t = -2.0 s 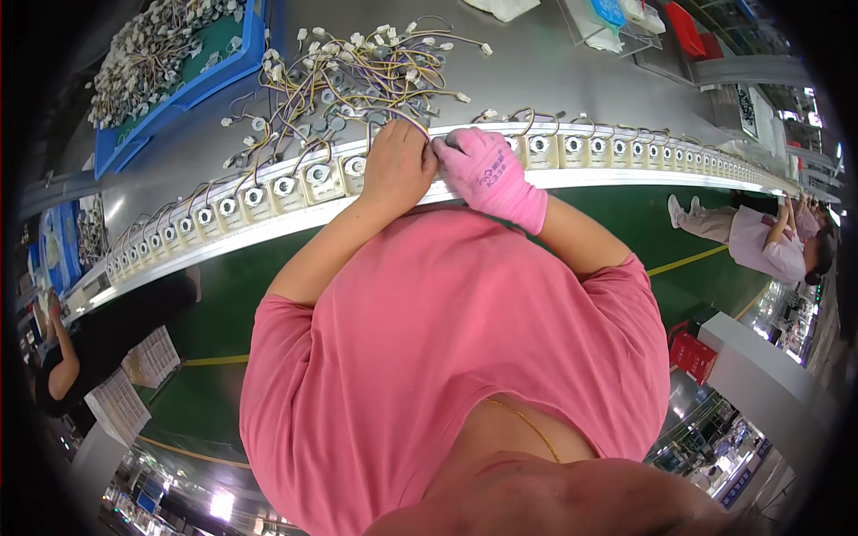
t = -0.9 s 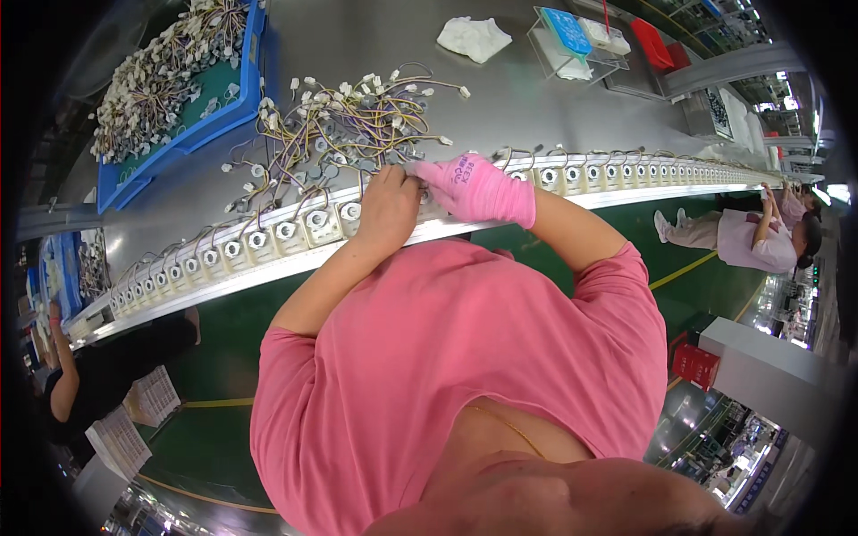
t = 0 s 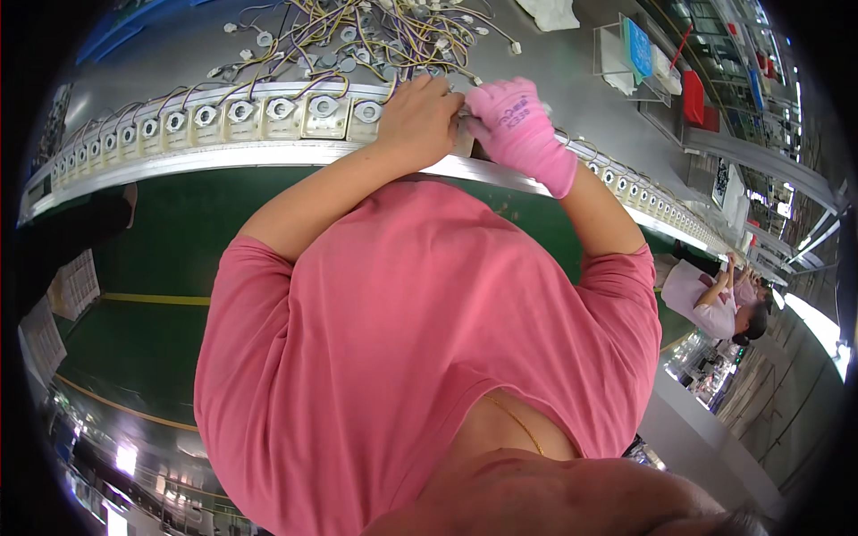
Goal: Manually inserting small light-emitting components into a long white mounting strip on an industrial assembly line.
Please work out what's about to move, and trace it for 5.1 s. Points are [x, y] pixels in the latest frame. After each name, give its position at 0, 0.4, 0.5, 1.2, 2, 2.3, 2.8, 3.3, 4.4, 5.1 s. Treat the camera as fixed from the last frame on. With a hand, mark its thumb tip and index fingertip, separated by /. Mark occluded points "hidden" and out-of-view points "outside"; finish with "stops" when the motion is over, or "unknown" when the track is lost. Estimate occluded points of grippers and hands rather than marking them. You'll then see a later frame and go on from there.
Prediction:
small socket with wire leads: [460, 115] [470, 122] [470, 121] [463, 119] [359, 108] [326, 108] stops
small socket with wire leads: hidden hidden hidden outside [422, 50] [434, 55] [417, 97] [413, 105] [418, 115] [420, 110]
left hand: [450, 119]/[455, 106] [455, 123]/[460, 112] [453, 123]/[459, 111] [454, 126]/[451, 114] [430, 27]/[450, 35] [434, 29]/[417, 60] [419, 106]/[412, 94] [407, 116]/[411, 100] [413, 111]/[411, 102] [414, 109]/[413, 101]
right hand: [467, 127]/[469, 112] [478, 125]/[482, 118] [477, 126]/[479, 117] outside [411, 66]/[404, 74] [434, 71]/[447, 52] [419, 129]/[426, 105] [417, 137]/[416, 113] [437, 115]/[443, 101] [434, 120]/[436, 107]

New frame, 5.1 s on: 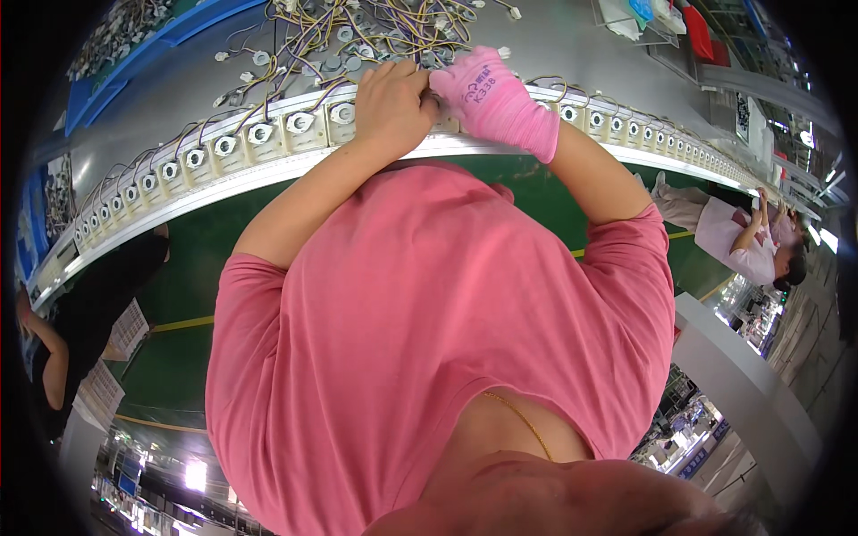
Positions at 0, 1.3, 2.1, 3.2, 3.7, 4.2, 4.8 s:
row of empty white housings: hidden hidden [56, 266] [56, 266] [68, 252] [86, 235] [86, 235]
row of white housings with wired sockets: [225, 146] [244, 135] [187, 161] [81, 248] [57, 264] stops
left hand: [429, 97]/[425, 89] [126, 191]/[110, 204] [111, 204]/[101, 212] [71, 264]/[62, 271] [63, 253]/[63, 255] [66, 258]/[59, 249] [71, 260]/[68, 250]
right hand: [450, 103]/[450, 90] [464, 65]/[459, 47] [331, 69]/[315, 56] [121, 181]/[112, 180] [91, 217]/[86, 214] [82, 227]/[74, 219] [85, 212]/[82, 200]

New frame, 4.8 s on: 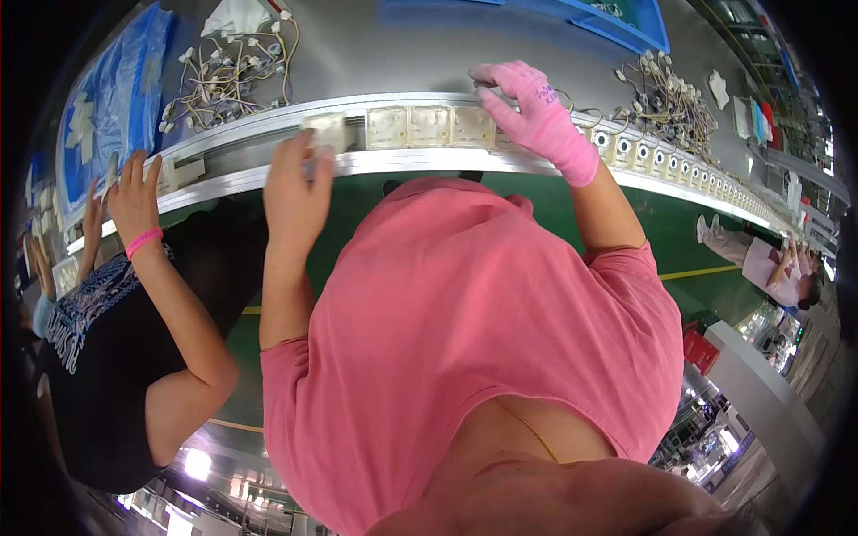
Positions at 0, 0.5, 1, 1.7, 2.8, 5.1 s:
white plastic housing: hidden hidden [471, 46] [472, 85] [419, 121] hidden
row of empty white housings: [429, 127] [423, 127] [286, 141] stops
left hand: [322, 151]/[304, 134] [395, 120]/[390, 89] [507, 101]/[456, 32] [488, 98]/[469, 65] [415, 129]/[419, 95] outside
right hand: [487, 97]/[479, 76] [483, 149]/[478, 99] [489, 92]/[516, 36] [486, 76]/[470, 49] [444, 94]/[467, 86] [440, 90]/[442, 64]

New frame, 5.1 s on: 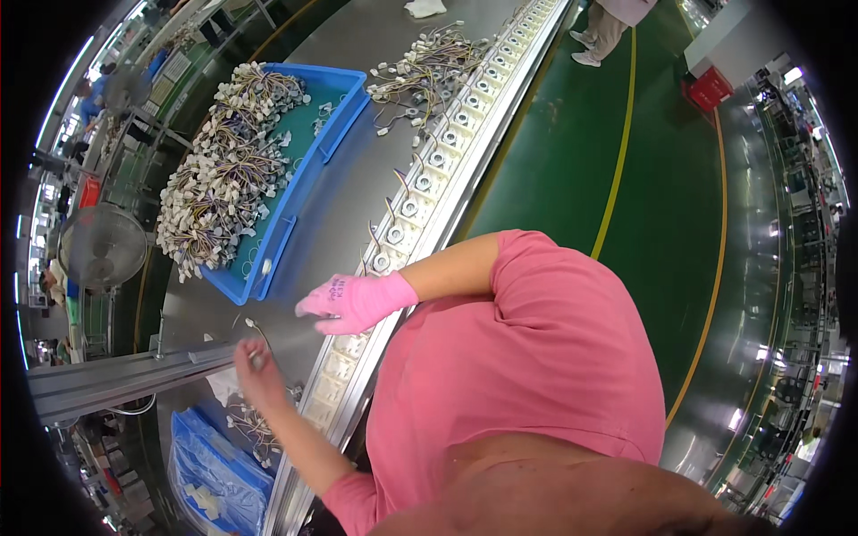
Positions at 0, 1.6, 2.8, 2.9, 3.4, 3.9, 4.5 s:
small socket with wire leads: [255, 351] [363, 294] [372, 292] [374, 290] [374, 286] [376, 271] hidden
left hand: [233, 352]/[240, 344] [359, 314]/[351, 308] [358, 309]/[351, 307] [357, 308]/[351, 307] [356, 307]/[352, 305] [357, 307]/[351, 301] [290, 451]/[279, 466]
right hand: [325, 329]/[311, 314] [371, 315]/[360, 308] [373, 297]/[355, 294] [368, 294]/[356, 289] [366, 292]/[354, 290] [366, 291]/[355, 288] [368, 313]/[348, 307]

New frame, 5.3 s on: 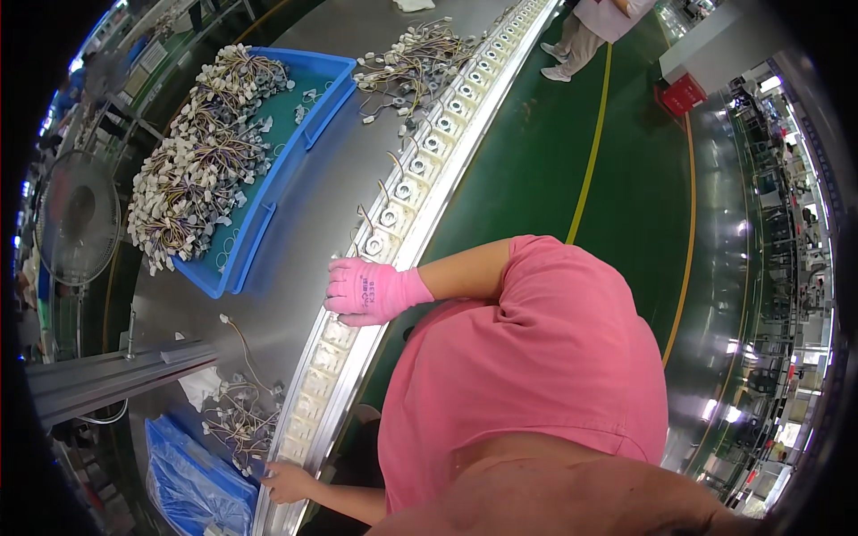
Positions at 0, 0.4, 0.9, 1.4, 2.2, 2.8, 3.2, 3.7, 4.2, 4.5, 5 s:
small socket with wire leads: hidden hidden hidden hidden hidden hidden [402, 15] outside [458, 31] [480, 24] [486, 50]
row of empty white housings: [315, 389] [309, 381] [348, 296] [411, 196] [451, 151] [459, 126] [458, 111] stops
row of white housings with wired sockets: [418, 167] [418, 167] [486, 76] [520, 22] outside stops
left hand: [261, 460]/[257, 475] [265, 451]/[260, 467] [275, 397]/[271, 425] [314, 316]/[300, 348] [375, 212]/[356, 243] [398, 173]/[375, 198] [410, 76]/[388, 70] [452, 47]/[464, 58] [432, 46]/[432, 50] [451, 38]/[460, 46] [482, 68]/[478, 66]
right hand: [347, 320]/[335, 305] [350, 298]/[350, 284] [393, 205]/[396, 193] [451, 119]/[448, 107] [463, 34]/[454, 31] [407, 40]/[402, 40] [407, 44]/[399, 45] [439, 15]/[434, 23] [465, 49]/[458, 45] [481, 38]/[464, 37] [494, 75]/[483, 69]

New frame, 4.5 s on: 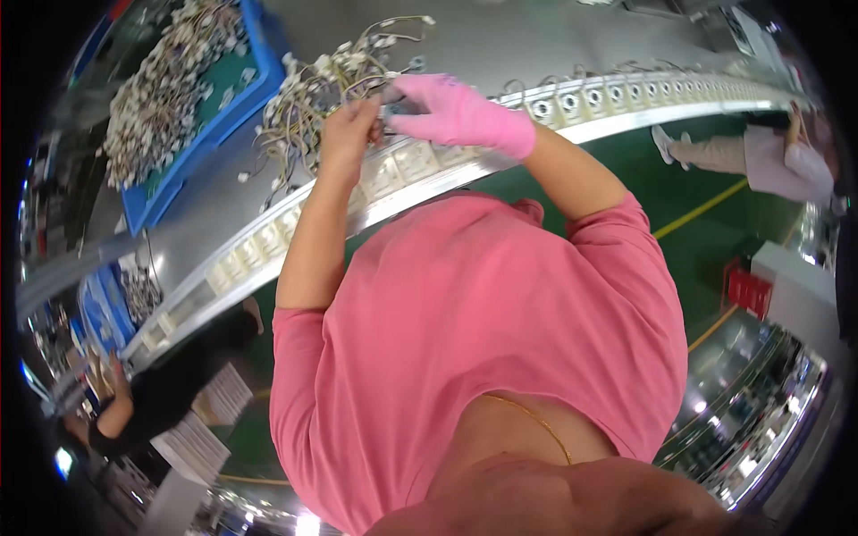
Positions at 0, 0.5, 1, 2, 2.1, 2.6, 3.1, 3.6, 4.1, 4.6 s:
small socket with wire leads: [381, 113] [399, 147] [400, 146] [405, 153] [407, 153] [400, 156] [407, 150] [408, 157] [408, 157] hidden
small socket with wire leads: hidden hidden hidden hidden hidden hidden hidden [389, 98] [334, 54] [362, 136]
left hand: [367, 99]/[374, 116] [401, 157]/[393, 153] [400, 158]/[396, 147] [406, 151]/[399, 145] [408, 151]/[401, 145] [407, 148]/[403, 144] [406, 151]/[405, 143] [396, 143]/[381, 114] [344, 91]/[357, 99] [336, 107]/[363, 98]
right hand: [396, 126]/[386, 106] [424, 170]/[420, 150] [415, 169]/[412, 154] [433, 152]/[423, 140] [431, 147]/[421, 134] [424, 151]/[421, 139] [433, 140]/[430, 130] [394, 102]/[390, 94] [320, 57]/[307, 64] [360, 132]/[353, 90]

